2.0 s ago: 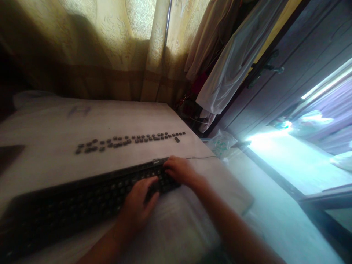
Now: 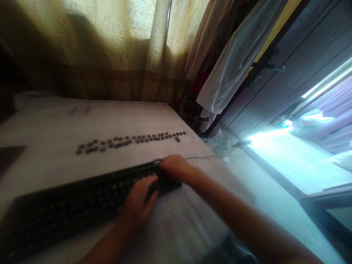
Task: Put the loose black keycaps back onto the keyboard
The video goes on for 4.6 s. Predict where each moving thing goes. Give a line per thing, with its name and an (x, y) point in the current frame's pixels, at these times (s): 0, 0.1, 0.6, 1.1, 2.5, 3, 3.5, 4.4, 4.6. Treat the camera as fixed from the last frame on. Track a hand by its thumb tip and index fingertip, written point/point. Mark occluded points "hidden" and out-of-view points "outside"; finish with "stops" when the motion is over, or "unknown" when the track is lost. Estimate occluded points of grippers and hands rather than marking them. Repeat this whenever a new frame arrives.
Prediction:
wire keycap puller with black handle: (193, 169) (193, 169) (193, 169) (193, 169) (190, 171) (202, 161) (195, 150) (183, 161) (179, 162)
left hand: (153, 192)/(157, 179) (154, 192)/(157, 179) (154, 192)/(157, 179) (154, 191)/(158, 179) (159, 201)/(166, 196) (172, 198)/(169, 178) (171, 194)/(170, 178) (160, 200)/(163, 185) (148, 203)/(150, 187)
right hand: (164, 169)/(164, 171) (164, 170)/(164, 171) (165, 170)/(161, 169) (159, 174)/(160, 173) (190, 176)/(190, 173) (194, 161)/(193, 165) (185, 151)/(184, 152) (168, 164)/(167, 163) (166, 167)/(165, 166)

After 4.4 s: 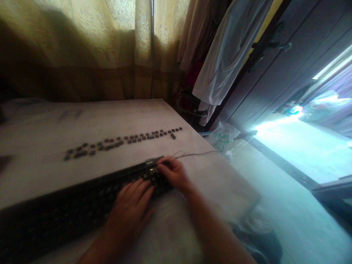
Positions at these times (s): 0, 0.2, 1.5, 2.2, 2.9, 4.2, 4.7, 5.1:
wire keycap puller with black handle: (168, 164) (165, 165) hidden (161, 161) (156, 172) (157, 171) (177, 165) (194, 162)
small square black keycap: hidden hidden hidden hidden hidden hidden (170, 171) (180, 178)
left hand: (150, 205)/(153, 188) (138, 209)/(140, 191) (135, 207)/(143, 194) (133, 205)/(142, 193) (134, 206)/(143, 192) (134, 206)/(142, 192) (134, 206)/(142, 192) (136, 207)/(142, 193)
right hand: (158, 166)/(158, 164) (156, 169)/(155, 168) (145, 174)/(145, 174) (155, 163)/(154, 166) (149, 177)/(148, 179) (150, 177)/(150, 178) (168, 171)/(167, 172) (187, 166)/(185, 170)

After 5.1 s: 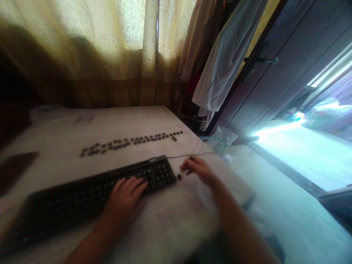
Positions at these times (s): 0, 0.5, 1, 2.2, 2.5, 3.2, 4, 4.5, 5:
wire keycap puller with black handle: (192, 158) (191, 150) (191, 155) stops
left hand: (142, 196)/(147, 184) (145, 182)/(147, 176) (147, 176)/(147, 174) (155, 173)/(153, 182) (155, 174)/(153, 175) (155, 176)/(151, 176) (122, 184)/(120, 176) (115, 189)/(113, 179) (115, 190)/(115, 180)
right hand: (186, 161)/(184, 166) (187, 151)/(186, 149) (187, 157)/(188, 156) (159, 175)/(156, 171) (158, 177)/(152, 175) (156, 178)/(152, 173) (158, 175)/(156, 172) stops

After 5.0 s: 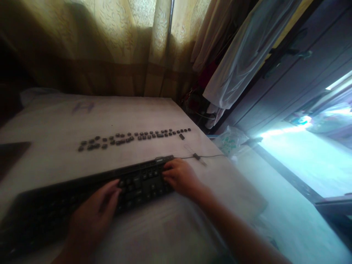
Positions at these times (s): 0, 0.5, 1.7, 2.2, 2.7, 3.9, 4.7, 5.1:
right hand: (164, 177)/(162, 177) (158, 191)/(158, 174) (163, 178)/(161, 177) (164, 175)/(164, 177) (163, 179)/(163, 176) (172, 173)/(165, 169) (189, 180)/(186, 177) (193, 174)/(190, 178)

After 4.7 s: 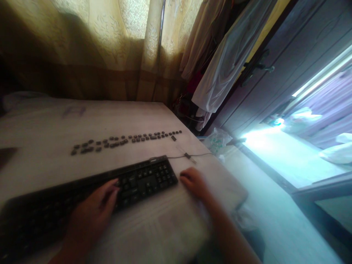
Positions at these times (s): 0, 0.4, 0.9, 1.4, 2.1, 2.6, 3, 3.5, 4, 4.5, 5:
small square black keycap: (181, 177) (185, 175) (185, 176) (163, 167) (157, 168) hidden hidden hidden hidden hidden hidden
right hand: (182, 177)/(179, 176) (186, 172)/(183, 176) (188, 178)/(184, 175) (164, 169)/(162, 166) (157, 171)/(155, 169) (158, 169)/(155, 170) (164, 159)/(159, 160) (161, 178)/(157, 173) (164, 180)/(160, 177) (164, 173)/(160, 170) (191, 155)/(188, 151)

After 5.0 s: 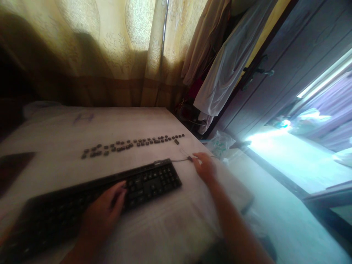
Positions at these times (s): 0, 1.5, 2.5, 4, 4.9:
long black keycap: (177, 142) (178, 140) (178, 159) (176, 167) (177, 167)
left hand: (123, 193)/(124, 183) (138, 207)/(136, 185) (137, 209)/(136, 186) (139, 209)/(136, 186) (140, 207)/(136, 186)
right hand: (194, 157)/(191, 154) (179, 144)/(176, 141) (176, 166)/(173, 159) (172, 174)/(169, 167) (176, 174)/(170, 167)

